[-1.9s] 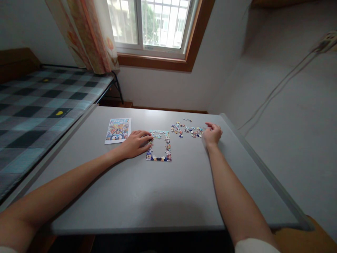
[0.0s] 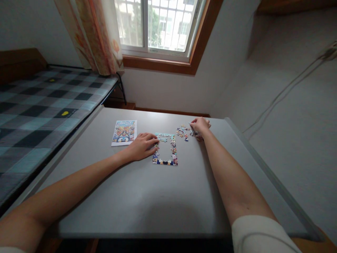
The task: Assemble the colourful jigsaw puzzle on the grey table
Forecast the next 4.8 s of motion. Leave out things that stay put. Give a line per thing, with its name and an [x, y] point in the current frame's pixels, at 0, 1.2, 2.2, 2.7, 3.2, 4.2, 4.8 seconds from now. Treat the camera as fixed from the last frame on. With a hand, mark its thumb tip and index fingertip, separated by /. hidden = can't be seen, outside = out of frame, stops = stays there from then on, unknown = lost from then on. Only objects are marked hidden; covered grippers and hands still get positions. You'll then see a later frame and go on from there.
small light-blue jigsaw piece: [191, 125] [172, 131] [170, 134] [161, 139] [175, 132] [164, 139] [159, 142]
left hand: [157, 148]/[161, 143] [157, 147]/[159, 142] [157, 146]/[160, 136] [156, 146]/[158, 141] [154, 140]/[154, 138] [155, 142]/[155, 140] [157, 145]/[157, 142]
right hand: [190, 124]/[191, 124] [173, 132]/[174, 130] [170, 136]/[171, 134] [162, 142]/[161, 139] [177, 131]/[174, 130] [165, 141]/[163, 140] [160, 145]/[158, 146]

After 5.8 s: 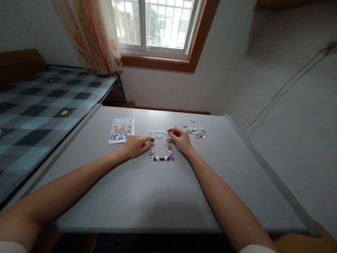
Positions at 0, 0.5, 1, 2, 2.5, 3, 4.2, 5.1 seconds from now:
small light-blue jigsaw piece: [167, 132] [170, 129] [171, 129] [168, 131] [162, 136] [162, 136] [158, 136] [156, 139]
right hand: [169, 133]/[167, 133] [171, 129]/[170, 128] [172, 129]/[171, 127] [170, 132]/[167, 131] [162, 139]/[160, 135] [163, 138]/[160, 135] [159, 140]/[157, 135] [157, 140]/[156, 142]

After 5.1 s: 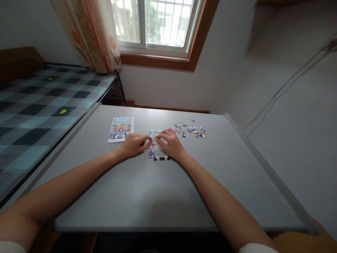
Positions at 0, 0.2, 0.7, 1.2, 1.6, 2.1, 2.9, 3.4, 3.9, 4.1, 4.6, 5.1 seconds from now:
small light-blue jigsaw piece: [155, 138] [154, 140] [166, 134] stops
right hand: [156, 139]/[155, 141] [155, 141]/[155, 142] [167, 132]/[167, 135] [167, 133]/[166, 136] [166, 133]/[166, 135] [173, 134]/[166, 134] [169, 136]/[162, 136] [167, 136]/[162, 139] [173, 135]/[165, 138] [173, 136]/[165, 137] [170, 135]/[164, 138] [173, 135]/[165, 135]

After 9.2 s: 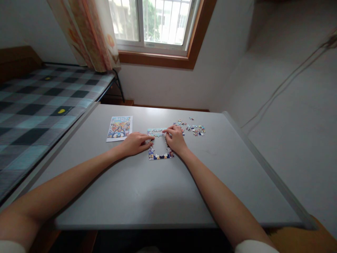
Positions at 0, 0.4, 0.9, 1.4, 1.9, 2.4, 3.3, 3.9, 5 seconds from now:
right hand: [167, 133]/[161, 133] [167, 133]/[161, 133] [167, 133]/[161, 133] [167, 133]/[162, 134] [167, 133]/[162, 133] [167, 133]/[162, 133] [214, 125]/[210, 121] [211, 127]/[210, 125] [202, 129]/[204, 127]

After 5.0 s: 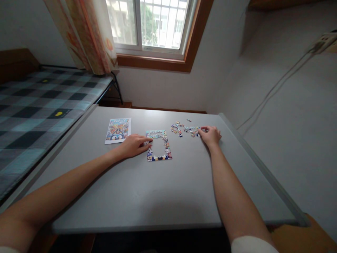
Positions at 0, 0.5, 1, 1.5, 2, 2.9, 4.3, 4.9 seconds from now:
small multicoloured jigsaw piece: [187, 129] [187, 129] [187, 129] [187, 129] [187, 128] [185, 128] [184, 128] [182, 122]
right hand: [199, 130]/[201, 129] [199, 130]/[201, 130] [200, 129]/[202, 128] [190, 128]/[190, 127] [188, 129]/[187, 128] [186, 127]/[185, 126] [186, 129]/[186, 127] [182, 121]/[182, 120]

